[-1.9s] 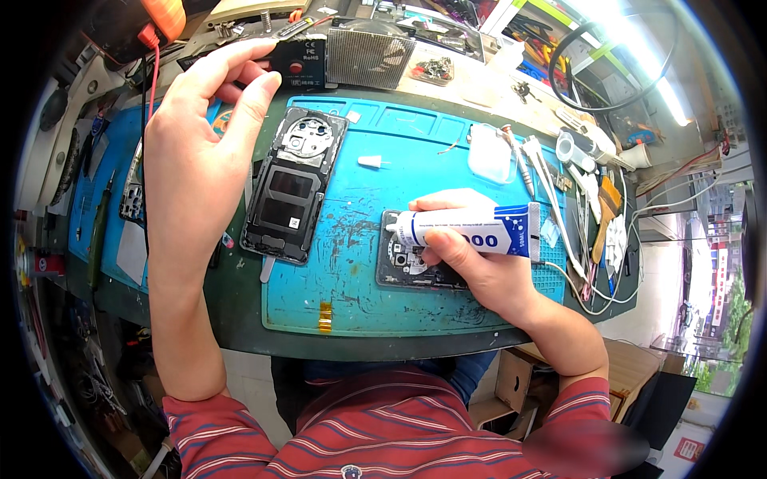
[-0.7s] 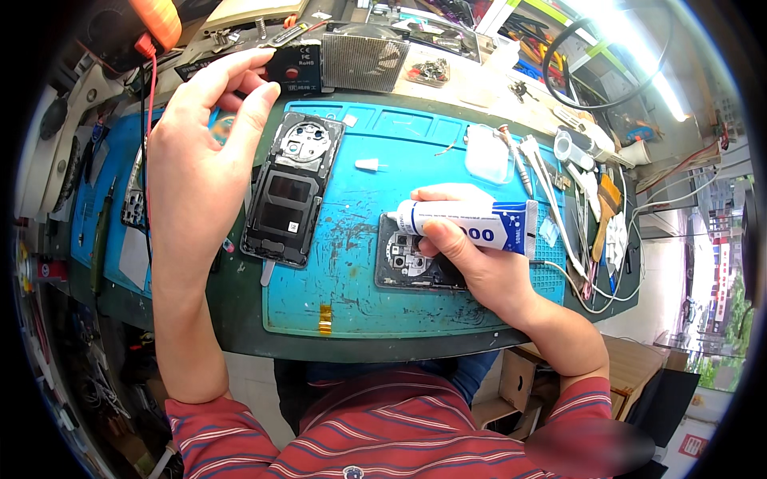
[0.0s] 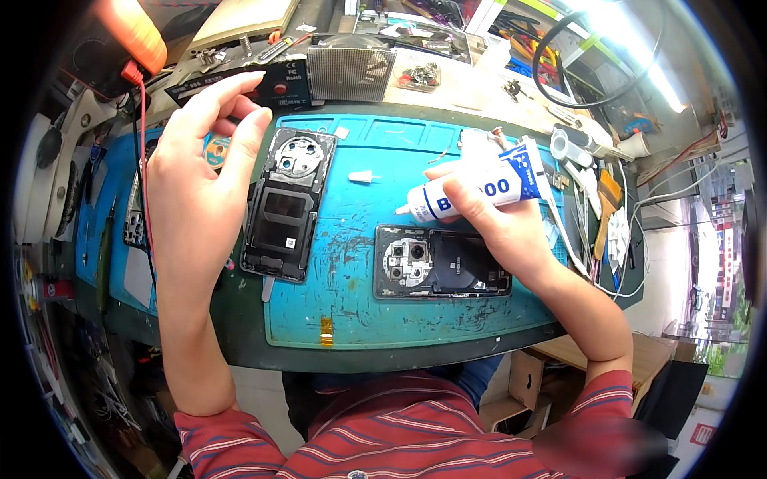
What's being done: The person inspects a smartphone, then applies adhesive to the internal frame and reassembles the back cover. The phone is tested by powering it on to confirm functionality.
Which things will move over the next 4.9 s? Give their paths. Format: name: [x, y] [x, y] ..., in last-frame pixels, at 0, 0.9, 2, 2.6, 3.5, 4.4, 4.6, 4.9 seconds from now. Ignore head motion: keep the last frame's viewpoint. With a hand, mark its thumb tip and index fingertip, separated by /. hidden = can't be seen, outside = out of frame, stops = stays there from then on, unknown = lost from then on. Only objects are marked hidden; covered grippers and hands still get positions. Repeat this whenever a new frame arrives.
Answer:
white and blue B-7000 glue tube: [472, 190] [464, 194] [474, 194] [480, 195] [489, 195] [501, 196] stops
left hand: [262, 118]/[257, 80] [267, 122]/[263, 81] [269, 123]/[260, 81] [270, 126]/[262, 86] stops
right hand: [440, 193]/[437, 178] [432, 201]/[422, 194] [442, 199]/[435, 195] [447, 198]/[439, 194] [457, 200]/[451, 195] [475, 200]/[462, 191] [475, 202]/[463, 195] [479, 202]/[471, 192]

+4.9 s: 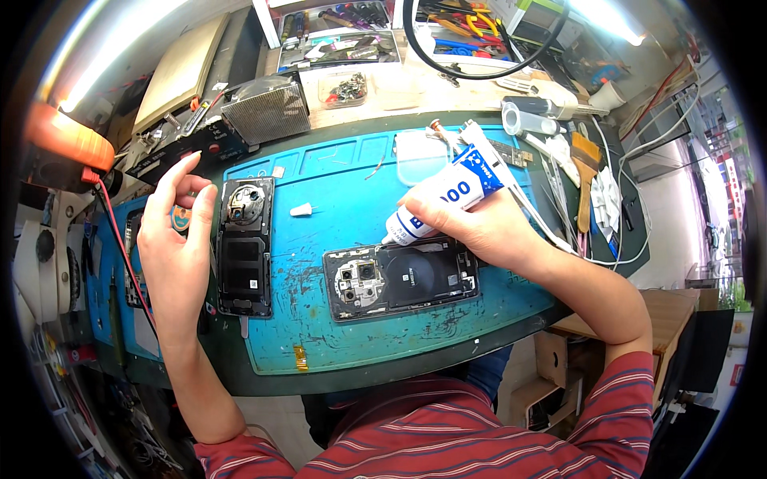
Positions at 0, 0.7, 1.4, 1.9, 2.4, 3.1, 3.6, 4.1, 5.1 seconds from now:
white and blue B-7000 glue tube: [447, 195] [454, 195] [463, 193] [471, 193] [481, 192] [472, 194] [472, 195] [479, 193] [497, 193]
right hand: [415, 208]/[412, 198] [422, 207]/[423, 191] [430, 207]/[430, 205] [441, 203]/[434, 196] [447, 205]/[446, 163] [442, 204]/[440, 151] [438, 207]/[434, 192] [447, 204]/[447, 167] [467, 201]/[461, 195]

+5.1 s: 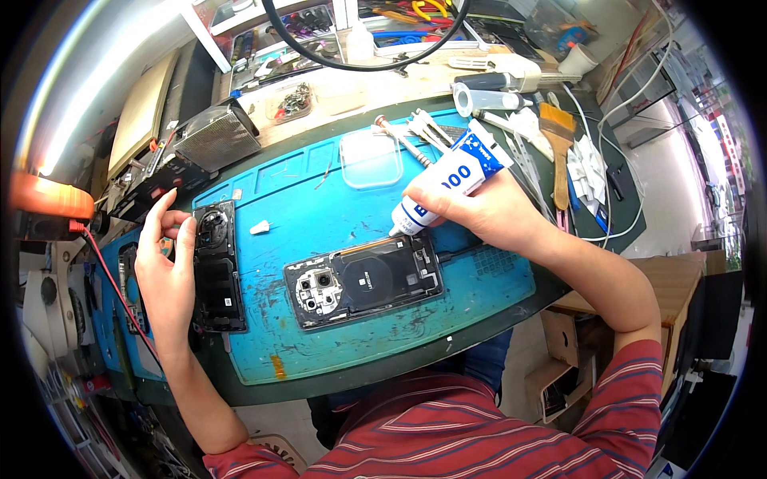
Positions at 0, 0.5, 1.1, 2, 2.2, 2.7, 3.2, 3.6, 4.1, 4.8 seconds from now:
white and blue B-7000 glue tube: [449, 182] [457, 181] [463, 180] [478, 178] [480, 177] [485, 177] [489, 181] [493, 188] [496, 200] [500, 213]
left hand: [189, 221]/[174, 192] [187, 219]/[173, 193] [185, 220]/[171, 192] [355, 330]/[348, 283] [364, 340]/[360, 286] [356, 336]/[361, 286] [352, 333]/[362, 285] stops
right hand: [415, 195]/[413, 190] [419, 196]/[424, 175] [431, 194]/[428, 190] [443, 190]/[443, 187] [446, 191]/[445, 187] [451, 190]/[449, 185] [455, 194]/[453, 190] [459, 199]/[459, 201] [462, 215]/[460, 206] [462, 232]/[465, 217]

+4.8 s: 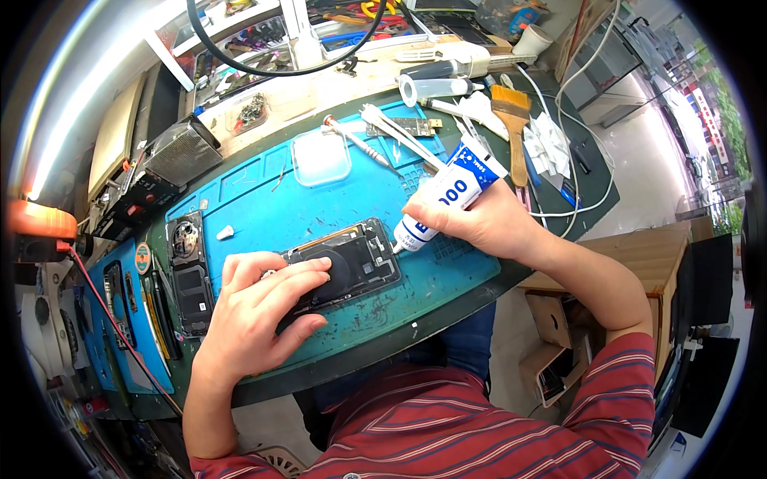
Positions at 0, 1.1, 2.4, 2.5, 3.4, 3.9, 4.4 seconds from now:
white and blue B-7000 glue tube: [451, 195] [458, 216] [327, 377] [326, 377] [332, 376] [339, 376] [351, 373]
left hand: [317, 323]/[321, 277] [320, 321]/[319, 279] [169, 248]/[160, 215] [168, 249]/[158, 215] [188, 247]/[168, 211] [193, 242]/[174, 207] [196, 241]/[178, 204]
right hand: [412, 217]/[418, 204] [422, 236]/[421, 229] [312, 372]/[296, 351] [311, 371]/[296, 350] [321, 363]/[304, 347] [329, 360]/[313, 348] [340, 357]/[325, 345]

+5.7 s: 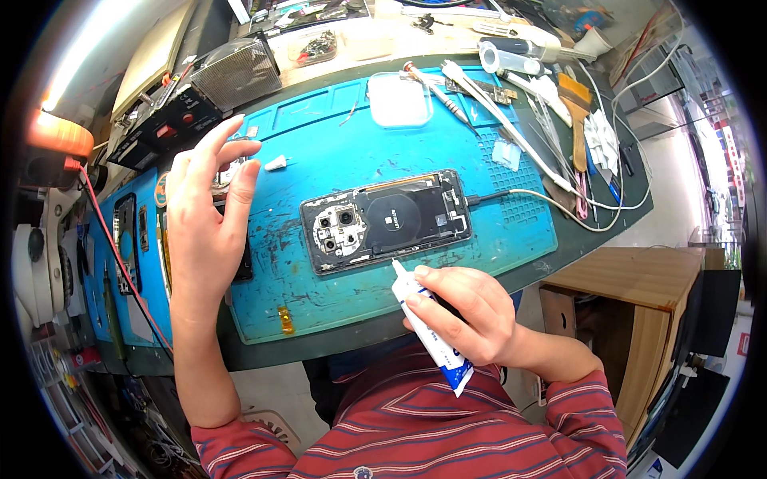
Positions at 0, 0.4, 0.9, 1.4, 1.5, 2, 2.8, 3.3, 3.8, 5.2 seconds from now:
white and blue B-7000 glue tube: [433, 328] [444, 323] [445, 324] [452, 321] [454, 321] [466, 316] [485, 310] [494, 307] [500, 309] [647, 289]
right hand: [417, 314]/[413, 296] [422, 311]/[427, 291] [427, 310]/[425, 293] [434, 307]/[436, 290] [437, 306]/[439, 289] [449, 302]/[452, 285] [467, 296]/[474, 278] [476, 294]/[485, 274] [480, 295]/[491, 272] [636, 287]/[637, 275]

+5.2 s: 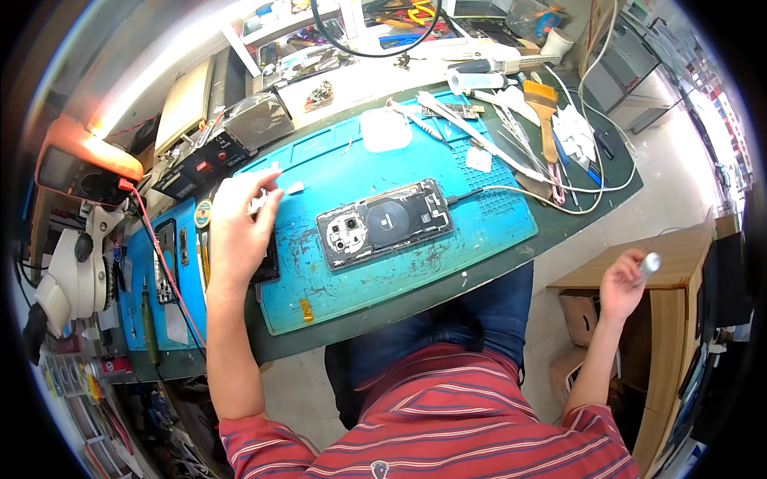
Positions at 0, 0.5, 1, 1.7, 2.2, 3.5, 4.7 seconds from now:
white and blue B-7000 glue tube: [650, 265] [548, 299] [542, 296] [535, 288] [536, 289] [558, 296] [556, 239]
small white glue cap: [295, 188] [321, 194] [501, 284] [495, 280] [496, 281] [506, 287] [499, 292]
left hand: [277, 195]/[274, 170] [317, 210]/[316, 196] [512, 289]/[514, 279] [503, 284]/[503, 272] [505, 285]/[504, 273] [511, 296]/[514, 277] [495, 307]/[489, 269]
right hand: [639, 265]/[638, 253] [555, 297]/[546, 287] [551, 291]/[537, 283] [545, 284]/[528, 272] [546, 285]/[529, 274] [542, 307]/[547, 276] [560, 244]/[540, 205]

